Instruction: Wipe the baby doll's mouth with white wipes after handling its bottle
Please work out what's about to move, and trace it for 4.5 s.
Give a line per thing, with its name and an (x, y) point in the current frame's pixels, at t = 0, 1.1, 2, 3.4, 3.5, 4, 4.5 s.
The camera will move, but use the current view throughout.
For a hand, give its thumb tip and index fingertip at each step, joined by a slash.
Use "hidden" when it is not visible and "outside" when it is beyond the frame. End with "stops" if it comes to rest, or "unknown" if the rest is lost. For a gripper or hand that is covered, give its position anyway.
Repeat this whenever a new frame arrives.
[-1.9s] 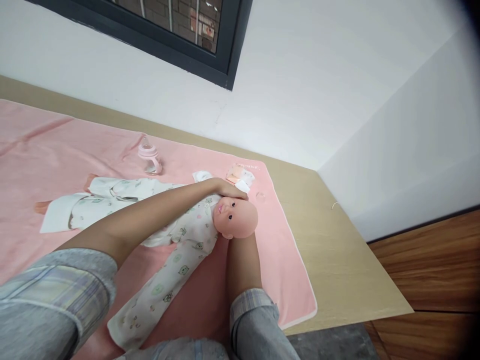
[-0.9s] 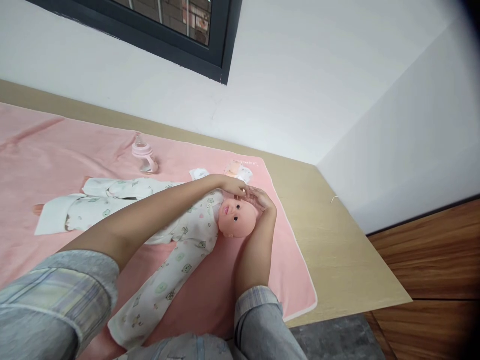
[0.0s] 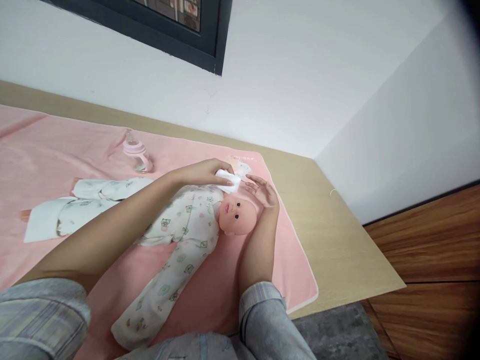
folded white wipe: (228, 181) (220, 209) (219, 204) (221, 204) (221, 205) (223, 209) (223, 203)
left hand: (233, 185)/(233, 184) (219, 211)/(219, 210) (216, 203)/(221, 207) (226, 204)/(229, 207) (224, 208)/(228, 211) (222, 218)/(225, 216) (227, 208)/(231, 200)
right hand: (265, 182)/(250, 177) (241, 180)/(235, 177) stops

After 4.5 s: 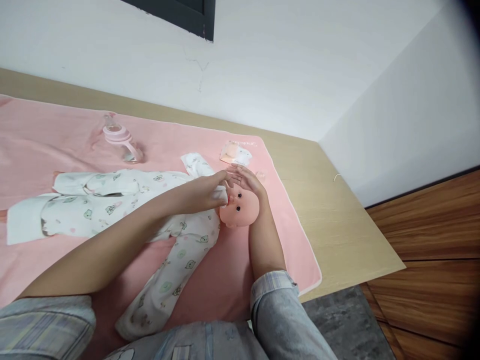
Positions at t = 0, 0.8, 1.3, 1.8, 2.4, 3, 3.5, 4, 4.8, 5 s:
folded white wipe: (221, 195) (225, 191) (224, 184) (218, 178) (212, 193) (217, 201) (219, 196) (221, 192) (223, 197) (224, 198)
left hand: (227, 201)/(231, 191) (230, 198)/(235, 189) (228, 192)/(233, 183) (228, 187)/(228, 175) (219, 201)/(226, 198) (218, 201)/(216, 205) (218, 196)/(214, 200) (218, 190)/(222, 189) (226, 197)/(226, 196) (225, 199)/(226, 199)

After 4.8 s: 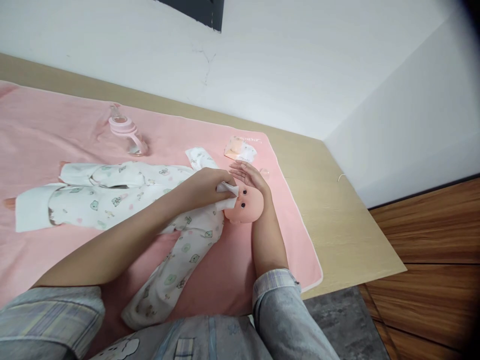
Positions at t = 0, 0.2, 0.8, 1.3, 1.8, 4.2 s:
folded white wipe: (229, 193) (229, 194) (230, 189) (213, 167) (226, 160) (239, 161)
left hand: (232, 193)/(232, 192) (231, 195)/(231, 195) (231, 188)/(235, 186) (217, 172)/(219, 150) (216, 168)/(214, 144) unknown
right hand: (241, 165)/(237, 162) (241, 165)/(237, 162) (241, 165)/(237, 162) (249, 168)/(240, 165) (244, 157)/(236, 159) (263, 170)/(266, 163)

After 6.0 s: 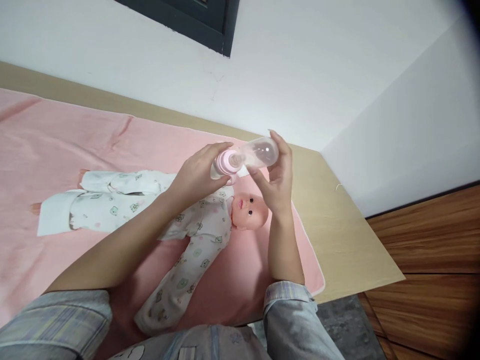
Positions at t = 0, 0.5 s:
clear plastic bottle cap: (263, 152) (247, 158)
right hand: (251, 167)/(274, 130) (226, 178)/(249, 135)

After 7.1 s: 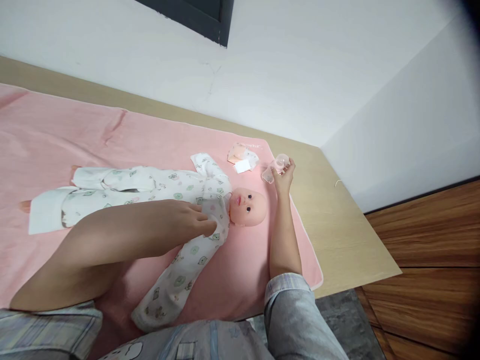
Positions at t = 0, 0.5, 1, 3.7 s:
baby bottle with pink collar and handles: (275, 169) (274, 169) (265, 150) (145, 151)
clear plastic bottle cap: (282, 161) (284, 161) (285, 141) (267, 177)
right hand: (272, 168)/(289, 158) (274, 166)/(290, 158) (268, 151)/(295, 126) (272, 170)/(276, 168)

